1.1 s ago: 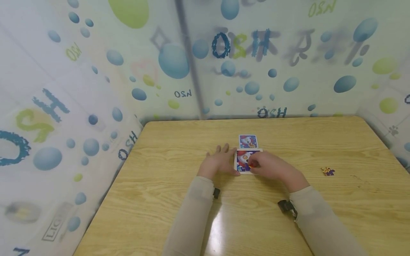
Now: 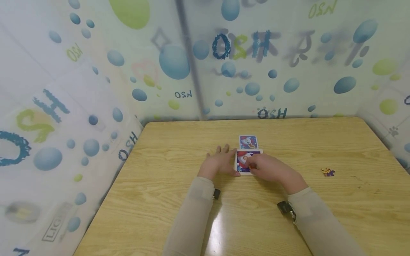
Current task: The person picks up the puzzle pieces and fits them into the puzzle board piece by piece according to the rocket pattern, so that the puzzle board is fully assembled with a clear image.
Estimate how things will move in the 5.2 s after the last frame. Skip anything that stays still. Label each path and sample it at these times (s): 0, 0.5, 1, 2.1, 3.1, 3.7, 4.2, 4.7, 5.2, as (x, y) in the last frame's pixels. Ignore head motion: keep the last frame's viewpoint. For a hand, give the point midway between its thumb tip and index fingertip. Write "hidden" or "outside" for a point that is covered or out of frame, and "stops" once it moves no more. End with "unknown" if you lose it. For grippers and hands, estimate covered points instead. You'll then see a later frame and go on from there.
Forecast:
purple and yellow jigsaw piece: (328, 172) (328, 172) (328, 172) (328, 171) (325, 173) (299, 174) (263, 167) (258, 167) (259, 167)
right hand: (245, 170) (258, 160) (311, 155) (324, 174) (320, 175) (294, 175) (259, 170) (254, 169) (254, 169)

